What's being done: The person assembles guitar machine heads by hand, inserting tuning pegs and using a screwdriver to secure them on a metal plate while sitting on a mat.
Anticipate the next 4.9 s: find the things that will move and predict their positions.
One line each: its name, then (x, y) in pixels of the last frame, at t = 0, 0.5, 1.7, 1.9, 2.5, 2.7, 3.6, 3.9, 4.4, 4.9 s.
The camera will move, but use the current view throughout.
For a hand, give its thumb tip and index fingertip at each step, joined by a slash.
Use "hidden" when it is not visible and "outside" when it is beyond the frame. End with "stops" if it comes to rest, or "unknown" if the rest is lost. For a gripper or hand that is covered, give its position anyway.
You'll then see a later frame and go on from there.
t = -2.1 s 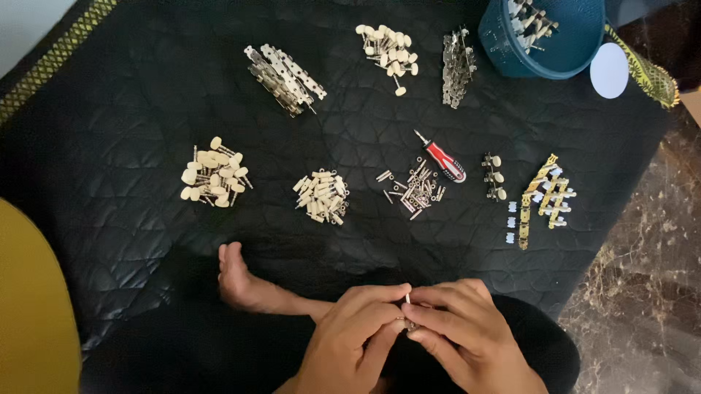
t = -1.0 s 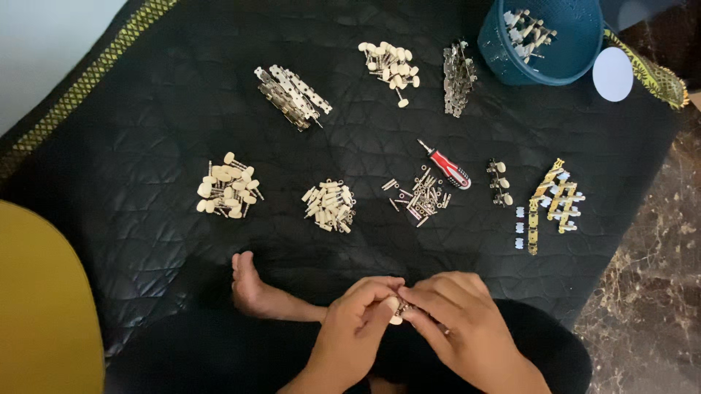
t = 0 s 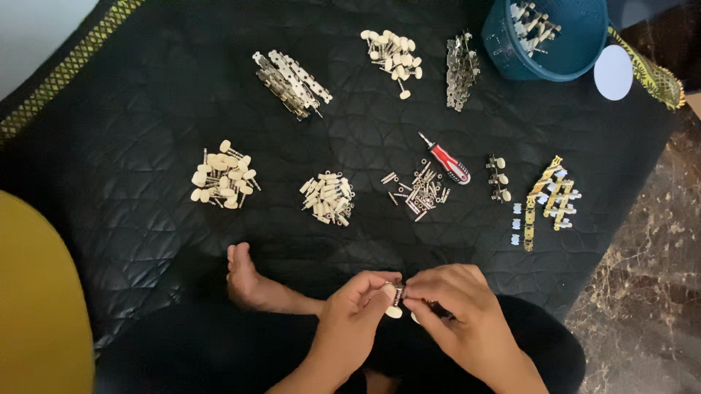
left hand: (389, 290)/(397, 293) (387, 287)/(401, 288) (390, 289)/(402, 294) (390, 291)/(402, 290) (393, 293)/(400, 302) (393, 293)/(401, 304) (396, 299)/(403, 306) (396, 301)/(402, 306) (392, 294)/(400, 301) (393, 289)/(402, 292)

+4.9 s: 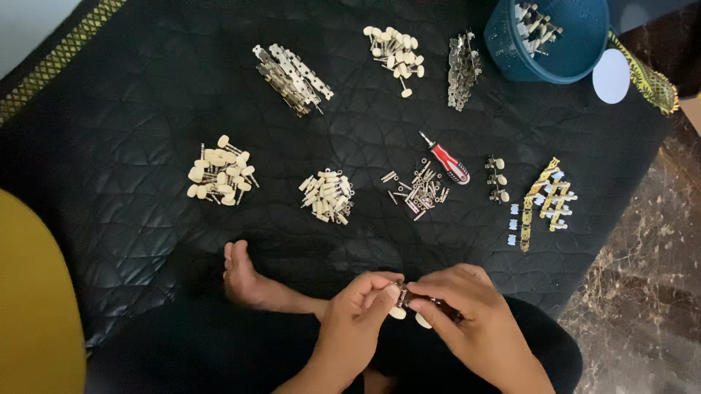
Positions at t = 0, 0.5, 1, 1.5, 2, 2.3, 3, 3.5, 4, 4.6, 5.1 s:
metal machine head plate with three cream tuning pegs: (426, 299) (407, 277) (345, 212) (345, 208) (344, 207) (346, 207) (386, 228) (411, 266) (407, 284) (401, 278) (388, 267)
left hand: (394, 289)/(403, 292) (373, 269)/(383, 262) (299, 221)/(305, 224) (298, 217)/(306, 215) (297, 218)/(304, 232) (301, 219)/(308, 231) (345, 242)/(345, 248) (395, 287)/(407, 276) (402, 298)/(405, 296) (398, 288)/(401, 289) (397, 283)/(399, 278)
right hand: (412, 307)/(408, 290) (438, 278)/(435, 255) (385, 284)/(389, 288) (357, 284)/(353, 292) (378, 274)/(383, 282) (375, 272)/(385, 276) (414, 233)/(402, 234) (417, 258)/(421, 278) (412, 274)/(413, 288) (462, 293)/(439, 288) (423, 297)/(416, 274)

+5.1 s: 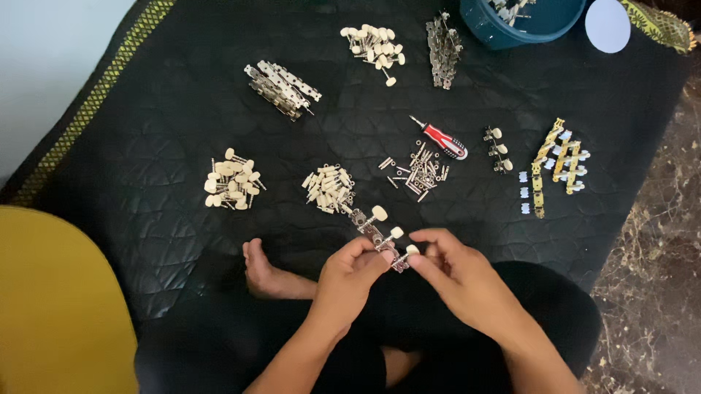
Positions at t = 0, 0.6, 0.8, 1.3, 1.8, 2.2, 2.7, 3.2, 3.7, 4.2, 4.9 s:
left hand: (391, 253)/(393, 249) (388, 257)/(390, 262) (384, 252)/(387, 260) (384, 253)/(392, 253) (385, 253)/(382, 266) (384, 253)/(385, 258) (384, 255)/(387, 260) (385, 256)/(392, 262) (386, 258)/(393, 254) (386, 263)/(380, 240) (400, 279)/(397, 249)
right hand: (414, 261)/(409, 243) (413, 263)/(408, 244) (454, 247)/(441, 243) (431, 268)/(427, 257) (420, 278)/(416, 268) (408, 273)/(397, 260) (397, 261)/(392, 257) (400, 263)/(393, 261) (403, 265)/(396, 262) (403, 258)/(399, 253) (406, 255)/(400, 257)

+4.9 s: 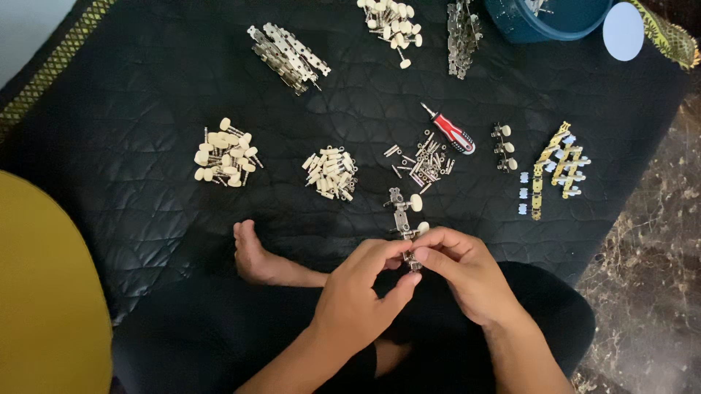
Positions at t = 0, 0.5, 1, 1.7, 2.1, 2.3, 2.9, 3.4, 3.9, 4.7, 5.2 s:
metal machine head plate with three cream tuning pegs: (405, 230) (407, 233) (415, 233) (435, 243) (446, 255) (448, 257) (452, 262) (448, 257) (450, 262) (455, 263) (448, 264)
left hand: (414, 277)/(412, 245) (413, 282)/(414, 250) (412, 276)/(415, 251) (413, 278)/(413, 265) (415, 292)/(421, 274) (414, 289)/(421, 272) (412, 295)/(422, 276) (411, 286)/(418, 269) (412, 287)/(420, 271) (411, 282)/(415, 262) (404, 283)/(413, 259)
right hand: (416, 251)/(410, 252) (417, 256)/(411, 261) (417, 263)/(417, 260) (425, 271)/(425, 242) (428, 281)/(430, 265) (426, 278)/(426, 269) (426, 286)/(423, 271) (423, 275)/(408, 260) (423, 278)/(411, 264) (431, 280)/(415, 269) (422, 277)/(414, 257)

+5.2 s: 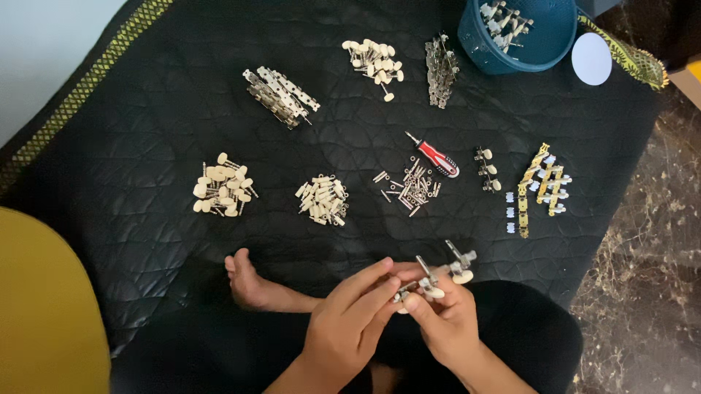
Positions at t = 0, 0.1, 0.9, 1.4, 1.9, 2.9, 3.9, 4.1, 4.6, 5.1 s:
metal machine head plate with three cream tuning pegs: (430, 282) (429, 276) (416, 258) (397, 264) (391, 262) (397, 261) (413, 265) (421, 269) (399, 258) (391, 263)
left hand: (388, 302)/(396, 279) (388, 295)/(396, 272) (390, 283)/(391, 255) (376, 281)/(381, 263) (370, 277)/(377, 261) (372, 275)/(386, 260) (389, 284)/(397, 269) (397, 295)/(405, 280) (383, 282)/(395, 268) (379, 284)/(389, 274)
right hand: (408, 297)/(400, 277) (406, 291)/(397, 267) (399, 275)/(392, 250) (380, 281)/(371, 265) (375, 276)/(364, 259) (381, 276)/(373, 258) (390, 283)/(384, 261) (398, 293)/(401, 269) (400, 289)/(388, 257) (428, 282)/(399, 261)

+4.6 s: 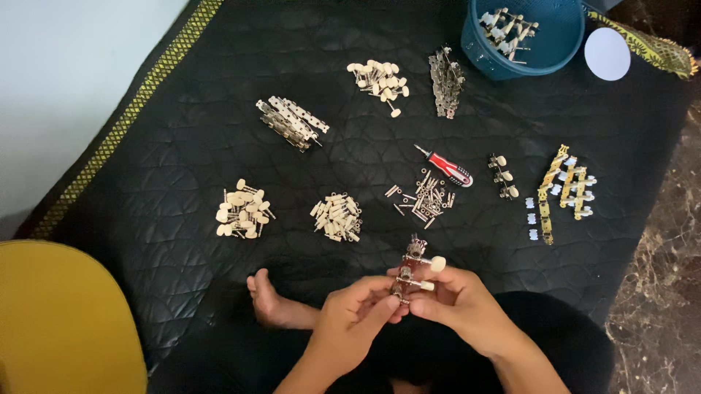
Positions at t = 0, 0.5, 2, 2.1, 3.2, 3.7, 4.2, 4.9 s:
metal machine head plate with three cream tuning pegs: (409, 275) (400, 281) (344, 233) (345, 231) (367, 230) (377, 234) (383, 239) (380, 240)
left hand: (394, 300)/(405, 285) (389, 302)/(399, 292) (346, 257)/(352, 247) (348, 257)/(353, 245) (363, 257)/(366, 246) (372, 267)/(374, 254) stops
right hand: (412, 306)/(399, 274) (437, 300)/(408, 278) (466, 250)/(462, 223) (455, 229)/(445, 208) (436, 162)/(429, 156) (407, 263)/(402, 259) (385, 270)/(376, 264) (392, 273)/(372, 269)

